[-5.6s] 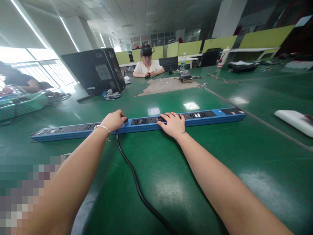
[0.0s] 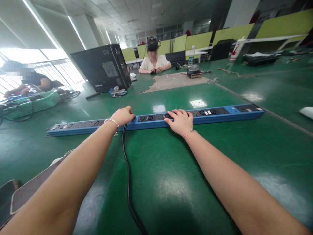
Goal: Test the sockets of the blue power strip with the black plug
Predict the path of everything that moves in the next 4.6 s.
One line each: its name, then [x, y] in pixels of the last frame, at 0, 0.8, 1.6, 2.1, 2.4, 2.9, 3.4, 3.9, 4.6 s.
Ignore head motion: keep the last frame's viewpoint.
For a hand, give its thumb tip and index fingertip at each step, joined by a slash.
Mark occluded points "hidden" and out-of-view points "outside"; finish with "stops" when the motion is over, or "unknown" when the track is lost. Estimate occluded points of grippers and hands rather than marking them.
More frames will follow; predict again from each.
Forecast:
black plug with cable: [132, 117] [132, 117] [157, 115] [157, 117] [158, 118] [159, 119] [161, 116] [158, 115] [157, 120]
left hand: [134, 116]/[132, 115] [134, 112]/[131, 112] [157, 111]/[156, 111] [158, 112]/[157, 110] [158, 113]/[157, 111] [162, 115]/[160, 113] [160, 115]/[158, 113] [160, 115]/[158, 113] [153, 122]/[151, 115]
right hand: [166, 118]/[167, 113] [167, 118]/[168, 113] [166, 119]/[169, 112] [166, 119]/[169, 112] [166, 119]/[169, 113] [161, 117]/[161, 122] [151, 127]/[152, 131] [159, 120]/[157, 122] [155, 114]/[156, 113]

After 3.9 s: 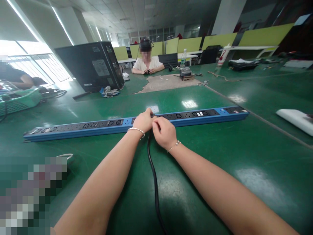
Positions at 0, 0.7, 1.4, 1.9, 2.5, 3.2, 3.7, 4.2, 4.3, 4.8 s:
black plug with cable: [152, 116] [151, 121] [161, 89] [190, 112] [189, 115] [210, 96] [216, 108] [214, 111] stops
left hand: [154, 116]/[152, 115] [147, 123]/[145, 116] [150, 124]/[145, 116] stops
right hand: [154, 122]/[151, 124] [149, 116]/[149, 114] [164, 86]/[163, 88] [190, 108]/[193, 111] [186, 113]/[190, 110] [208, 93]/[214, 99] [214, 106]/[219, 110] [211, 107]/[218, 108] stops

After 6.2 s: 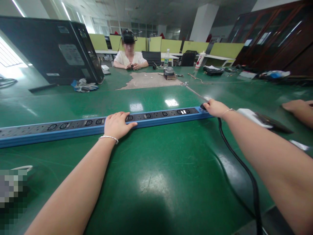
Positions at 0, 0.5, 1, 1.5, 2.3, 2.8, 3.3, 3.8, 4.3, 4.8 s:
black plug with cable: [204, 106] [203, 109] [203, 106] [196, 107] [196, 110] [195, 109] [178, 105] [174, 111] [174, 113] [173, 110]
right hand: [203, 105]/[206, 107] [201, 107]/[205, 107] [203, 103]/[206, 106] [195, 104]/[199, 107] [194, 107]/[198, 108] [194, 106]/[198, 108] [178, 102]/[181, 107] [173, 108]/[176, 109] [172, 109]/[174, 109] [174, 105]/[177, 106]

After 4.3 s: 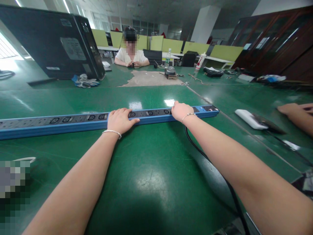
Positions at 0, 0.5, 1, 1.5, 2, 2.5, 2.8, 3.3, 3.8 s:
black plug with cable: [175, 112] [174, 108] [151, 110] [142, 110] [143, 111] [142, 113] [141, 116] [142, 113] [144, 116]
left hand: [138, 119]/[132, 111] [139, 119]/[132, 111] [139, 119]/[132, 111] [139, 119]/[133, 111] [139, 119]/[132, 110] [139, 119]/[132, 111] [137, 118]/[133, 111] [139, 119]/[132, 109] [145, 108]/[141, 108]
right hand: [174, 107]/[175, 107] [175, 103]/[178, 104] [151, 105]/[151, 108] [141, 108]/[141, 108] [141, 109]/[142, 110] [139, 110]/[141, 108] [138, 111]/[140, 109] [154, 107]/[153, 108] [155, 111]/[152, 109]

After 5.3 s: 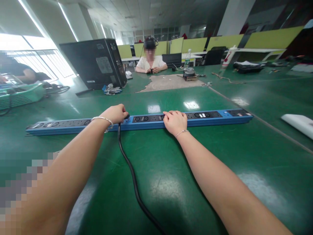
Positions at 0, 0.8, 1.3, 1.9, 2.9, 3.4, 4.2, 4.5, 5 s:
black plug with cable: [126, 116] [126, 121] [116, 102] [100, 119] [101, 119] [123, 115] [127, 119] [127, 121] [137, 110]
left hand: [128, 114]/[125, 114] [130, 117]/[127, 116] [116, 100]/[112, 101] [102, 119]/[100, 118] [103, 118]/[100, 118] [124, 113]/[121, 113] [128, 116]/[126, 116] [130, 117]/[127, 116] [136, 107]/[134, 107]
right hand: [167, 116]/[164, 114] [162, 117]/[161, 114] [154, 124]/[154, 117] [154, 123]/[155, 116] [154, 124]/[155, 116] [154, 124]/[155, 116] [154, 124]/[155, 116] [156, 124]/[158, 114] [158, 126]/[163, 114]

